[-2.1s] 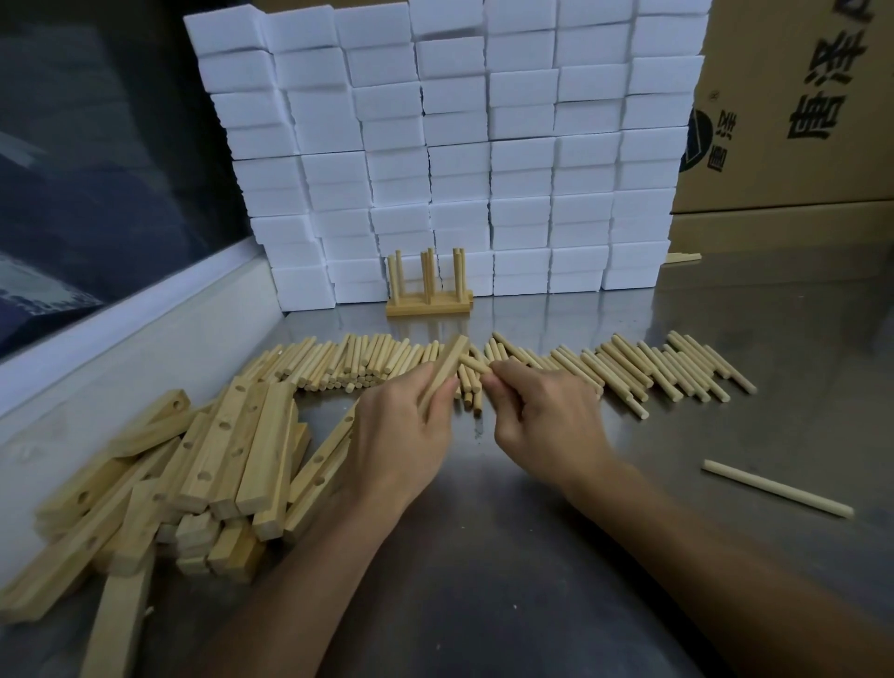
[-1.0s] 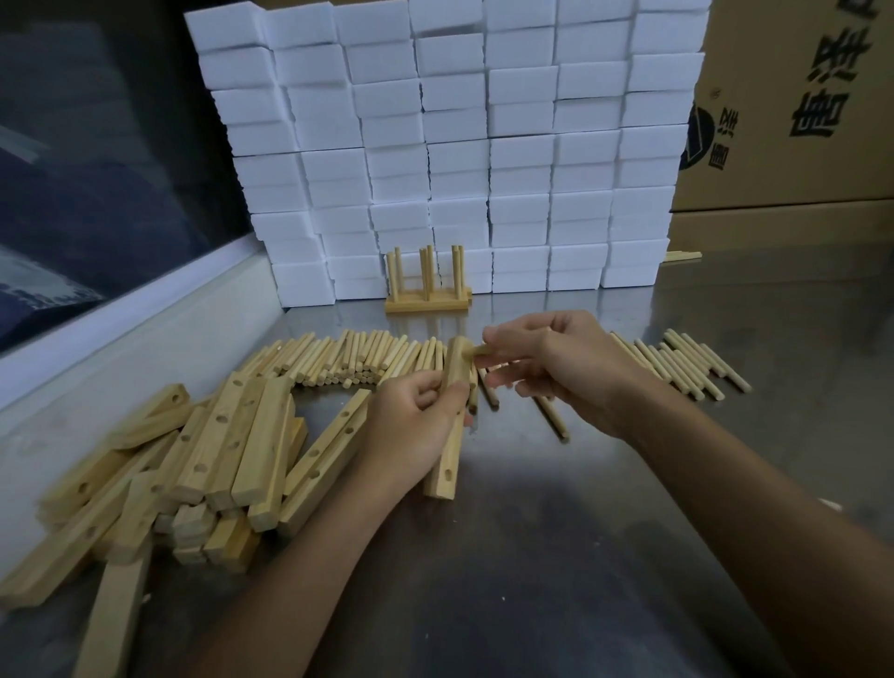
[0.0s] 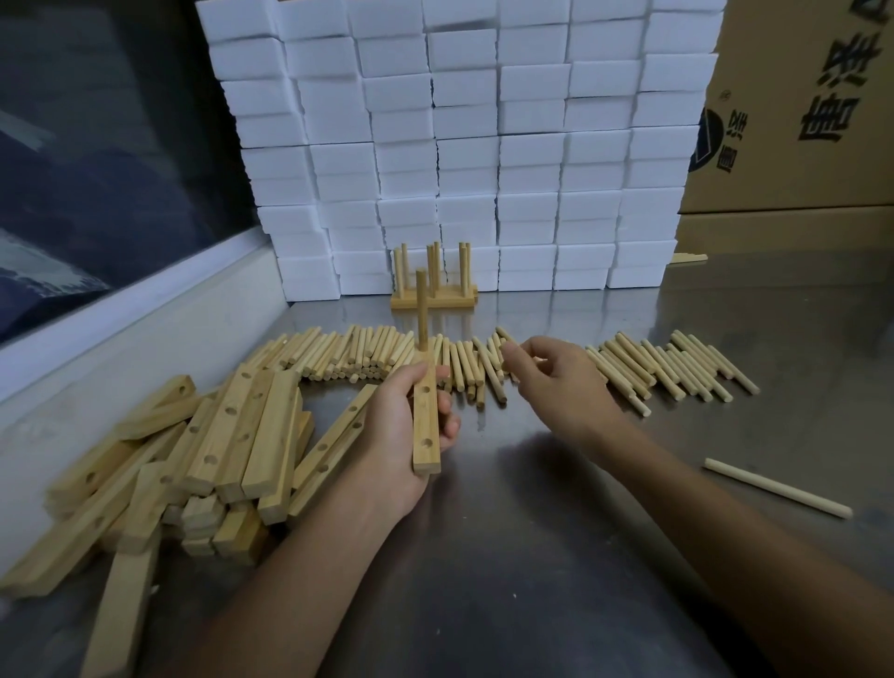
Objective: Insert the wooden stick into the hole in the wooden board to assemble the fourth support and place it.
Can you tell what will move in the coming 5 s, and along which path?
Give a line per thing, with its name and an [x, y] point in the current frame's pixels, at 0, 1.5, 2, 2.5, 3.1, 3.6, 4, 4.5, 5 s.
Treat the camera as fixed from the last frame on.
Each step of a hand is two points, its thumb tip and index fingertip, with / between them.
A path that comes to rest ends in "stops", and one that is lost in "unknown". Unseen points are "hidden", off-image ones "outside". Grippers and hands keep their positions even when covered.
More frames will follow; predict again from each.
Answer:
wooden board with three holes: [426, 411] [451, 391] [469, 391] [468, 394] [466, 395] [464, 395] [466, 391] [463, 403] [442, 399]
round wooden stick: [422, 309] [448, 303] [480, 309] [488, 316] [487, 317] [486, 318] [487, 316] [459, 302] [432, 298]
round wooden stick: [511, 350] [521, 335] [502, 345] [490, 341] [488, 344] [489, 343] [491, 340] [460, 340] [437, 335]
left hand: [429, 366]/[456, 373] [459, 380]/[481, 379] [479, 396]/[496, 393] [485, 401]/[498, 403] [484, 405]/[495, 408] [482, 401]/[493, 409] [482, 399]/[495, 407] [455, 383]/[479, 394] [429, 382]/[457, 385]
right hand: [504, 338]/[502, 368] [500, 346]/[502, 344] [490, 359]/[488, 359] [476, 360]/[482, 363] [477, 362]/[470, 363] [472, 361]/[487, 373] [471, 361]/[489, 367] [503, 338]/[505, 349] [487, 386]/[505, 389]

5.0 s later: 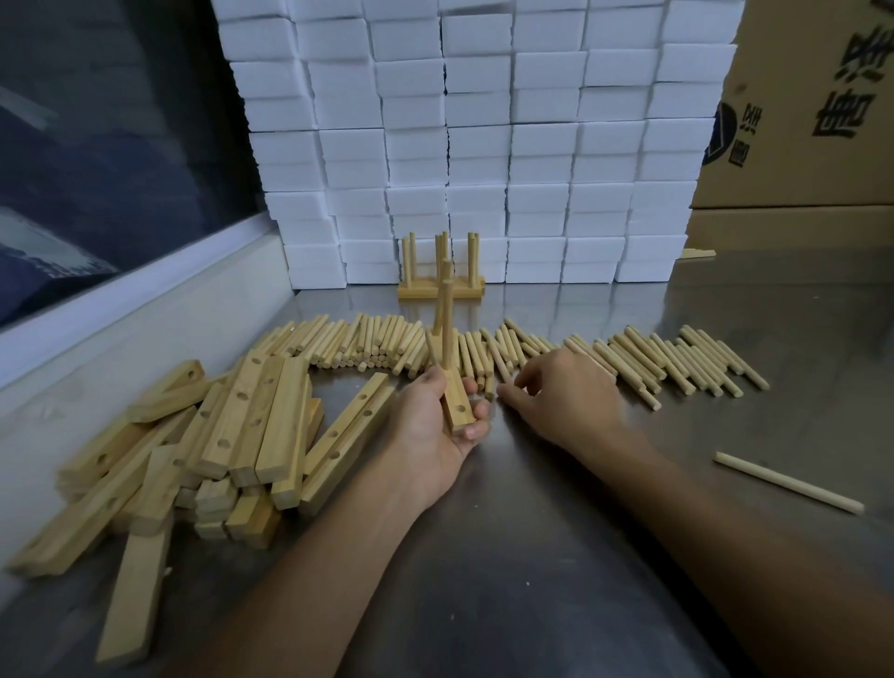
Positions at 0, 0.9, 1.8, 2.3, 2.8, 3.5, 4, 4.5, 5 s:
wooden board with three holes: [453, 389] [445, 384] [439, 390] [439, 391] [440, 395] [439, 399] [437, 373] [430, 357] [441, 296]
round wooden stick: [444, 287] [429, 293] [428, 298] [431, 295] [432, 298] [434, 296] [390, 307] [389, 295] [406, 259]
round wooden stick: [448, 324] [435, 325] [434, 327] [436, 327] [435, 328] [435, 327] [428, 321] [434, 303] [439, 261]
round wooden stick: hidden [543, 349] [472, 364] [469, 366] [453, 369] [450, 366] [487, 334] [494, 312] [483, 262]
left hand: [440, 372]/[468, 375] [434, 372]/[463, 378] [429, 366]/[472, 362] [430, 367]/[473, 361] [430, 377]/[462, 366] [436, 375]/[471, 368] [446, 363]/[464, 358] [441, 355]/[448, 352] [448, 387]/[450, 393]
right hand: [497, 377]/[515, 381] [563, 294]/[548, 306] [464, 346]/[459, 376] [459, 353]/[461, 378] [434, 366]/[446, 380] [430, 358]/[456, 391] [469, 329]/[485, 337] [482, 362]/[490, 352] [484, 296]/[488, 297]

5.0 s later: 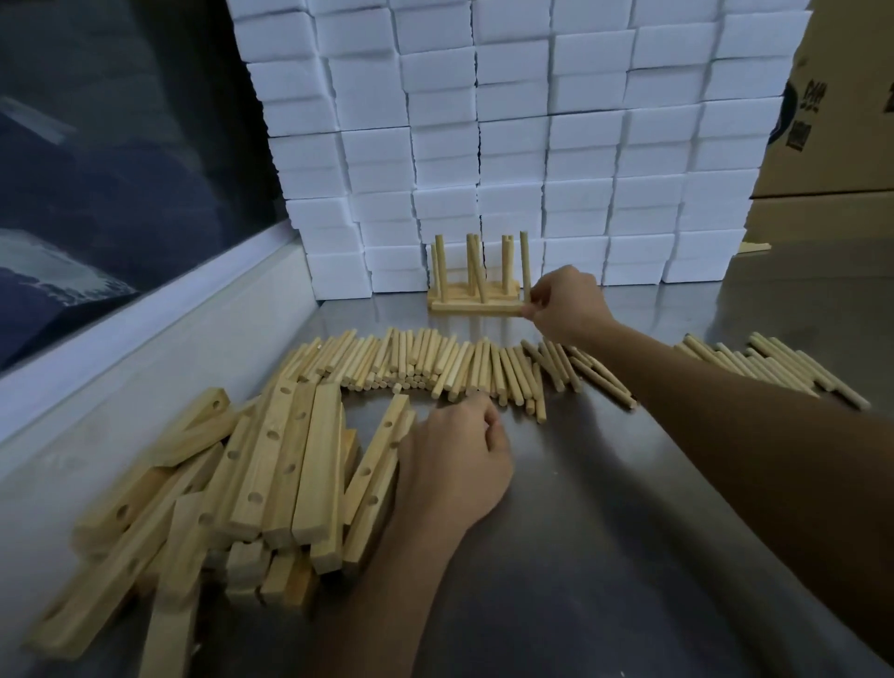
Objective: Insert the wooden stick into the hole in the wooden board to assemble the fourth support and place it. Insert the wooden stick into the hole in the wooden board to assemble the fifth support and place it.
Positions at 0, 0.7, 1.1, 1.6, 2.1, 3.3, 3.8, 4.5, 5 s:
round wooden stick: [525, 268] [506, 267] [506, 267] [516, 270] stops
wooden board with three holes: [374, 456] [374, 456] [374, 456] [374, 456] hidden [477, 459] [508, 464] [498, 439] [499, 440]
left hand: [496, 414]/[500, 422] [502, 409]/[504, 412] [501, 410]/[501, 413] [496, 412]/[496, 420] [424, 420]/[411, 401] [493, 351]/[488, 347] [486, 379]/[508, 380] [498, 373]/[499, 362] [497, 373]/[498, 363]
right hand: [525, 305]/[529, 306] [512, 304]/[516, 301] [516, 303]/[520, 301] [535, 287]/[539, 297] [602, 350]/[598, 350] [571, 373]/[564, 376] [521, 395]/[516, 373] [529, 405]/[531, 374] [568, 393]/[585, 399]

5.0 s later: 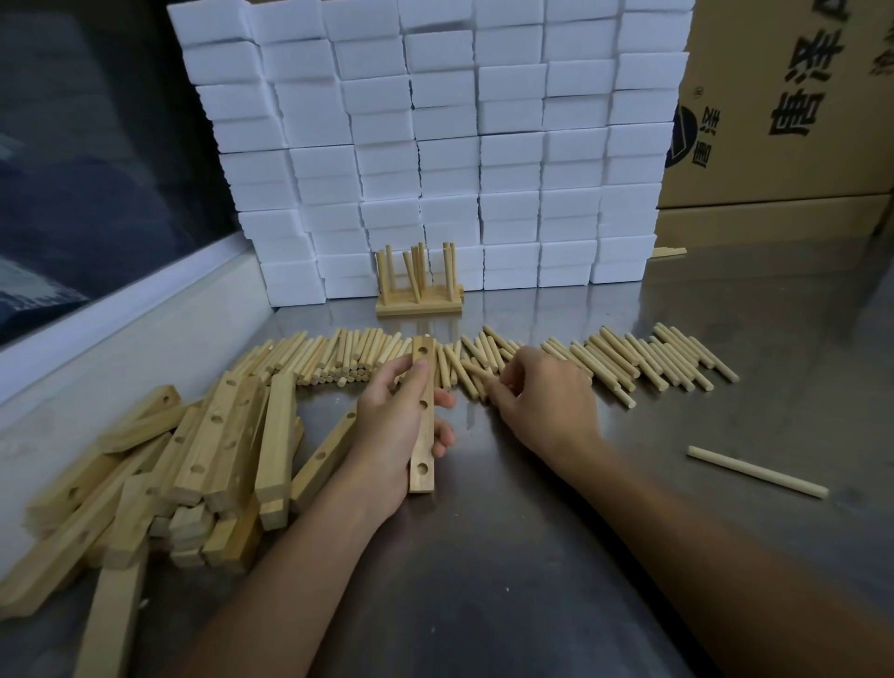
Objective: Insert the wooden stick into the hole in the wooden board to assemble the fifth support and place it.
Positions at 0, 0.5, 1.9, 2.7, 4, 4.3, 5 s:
wooden board with three holes: [422, 415] [410, 410] [413, 373] [416, 372] [414, 374] [417, 376] [419, 366]
round wooden stick: [483, 375] [503, 343] [459, 359] [454, 364] [439, 307] [428, 296] [447, 291]
left hand: [423, 359]/[423, 351] [412, 332]/[433, 373] [434, 353]/[417, 394] [429, 371]/[407, 397] [417, 373]/[418, 370] [429, 378]/[440, 380] [425, 366]/[422, 352]
right hand: [490, 377]/[503, 381] [507, 362]/[502, 343] [460, 362]/[459, 357] [456, 362]/[464, 396] [467, 396]/[472, 387] [485, 386]/[503, 400] [506, 362]/[506, 373]

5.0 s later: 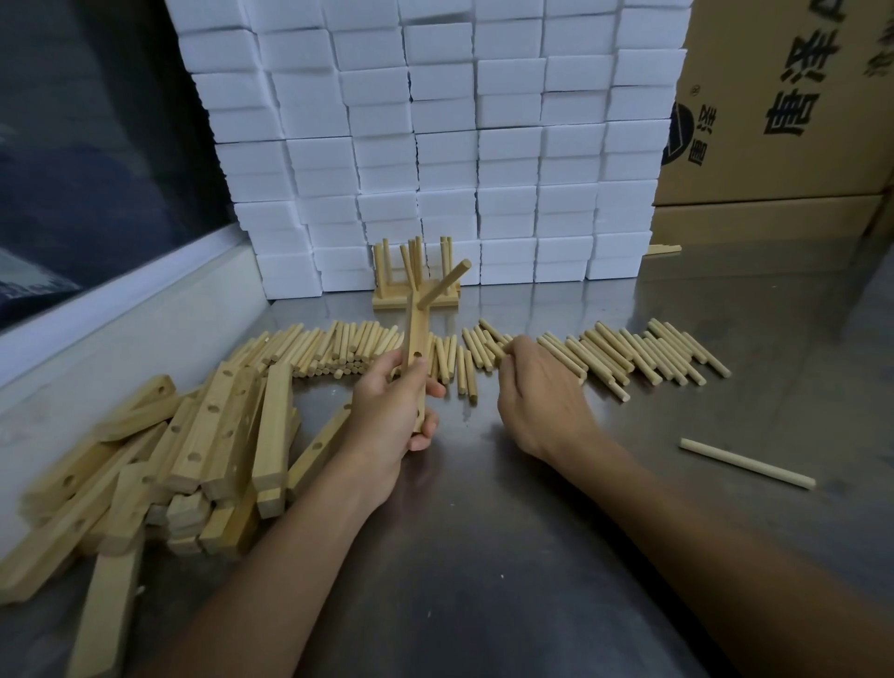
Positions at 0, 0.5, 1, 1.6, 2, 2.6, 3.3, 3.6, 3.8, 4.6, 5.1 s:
wooden board with three holes: [416, 358] [430, 358] [437, 357] [442, 357] [446, 360] [427, 357] [393, 368] [389, 367] [388, 368] [393, 366] [400, 363]
round wooden stick: [444, 284] [467, 288] [474, 290] [501, 311] [512, 323] [469, 300] [388, 289] [389, 285] [391, 285] [414, 289] [429, 291]
round wooden stick: [500, 352] [483, 363] [469, 371] [470, 374] [469, 372] [468, 348] [405, 322] [398, 322] [397, 323] [427, 335] [440, 342]
round wooden stick: hidden hidden hidden hidden hidden hidden hidden [488, 392] [486, 384] [443, 404] [435, 416]
left hand: [422, 358]/[419, 344] [436, 369]/[450, 364] [443, 371]/[458, 365] [444, 375]/[462, 378] [448, 380]/[454, 387] [427, 360]/[445, 380] [392, 365]/[412, 371] [392, 367]/[411, 365] [389, 364]/[411, 362] [384, 347]/[419, 371] [389, 349]/[420, 365]
right hand: [503, 355]/[502, 366] [472, 358]/[486, 388] [458, 371]/[461, 358] [459, 363]/[477, 387] [460, 365]/[472, 395] [451, 321]/[456, 327] [459, 384]/[479, 397] [476, 391]/[488, 371] [484, 398]/[473, 371] [422, 410]/[412, 402] [422, 408]/[427, 423]

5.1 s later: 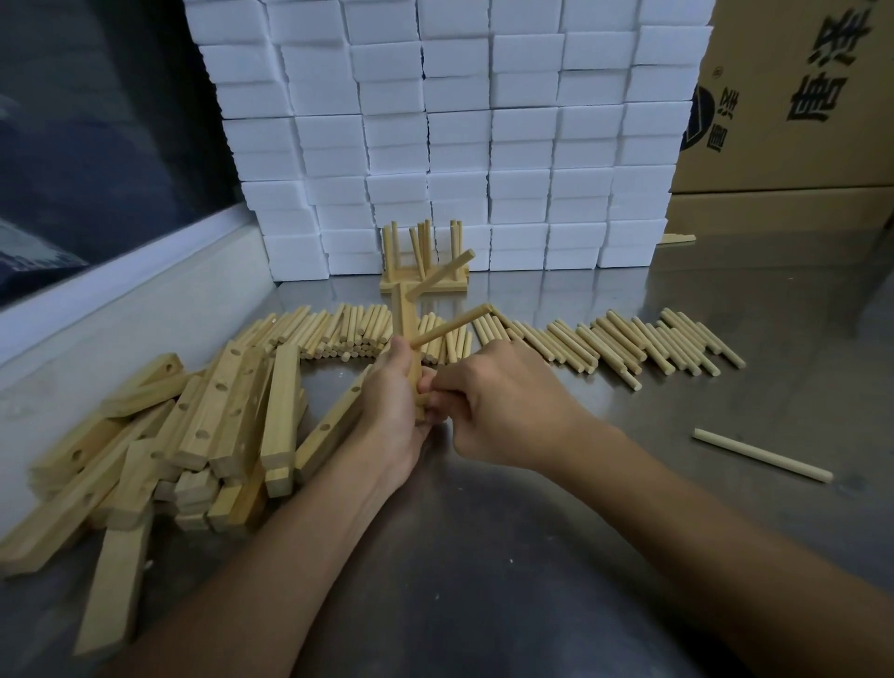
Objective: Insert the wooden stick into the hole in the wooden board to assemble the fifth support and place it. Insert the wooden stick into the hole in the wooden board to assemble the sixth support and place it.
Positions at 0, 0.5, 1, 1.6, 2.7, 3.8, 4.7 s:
wooden board with three holes: [409, 347] [416, 343] [417, 341] [423, 344] [424, 294] [417, 292] [428, 290]
round wooden stick: [440, 274] [461, 281] [466, 282] [439, 264] [389, 257] stops
round wooden stick: [450, 326] [467, 336] [471, 338] [470, 312] [427, 255] stops
round wooden stick: [444, 400] hidden hidden [490, 375] [470, 253] [457, 255] [461, 253]
left hand: [398, 332]/[429, 349] [405, 336]/[429, 349] [404, 335]/[429, 354] [421, 334]/[438, 342] [407, 373]/[386, 365] [407, 374]/[394, 361] [395, 378]/[388, 350]
right hand: [432, 392]/[437, 407] [440, 394]/[444, 414] [446, 391]/[480, 425] [467, 372]/[485, 360] [468, 286]/[473, 293] [465, 285]/[464, 286] [502, 339]/[495, 347]

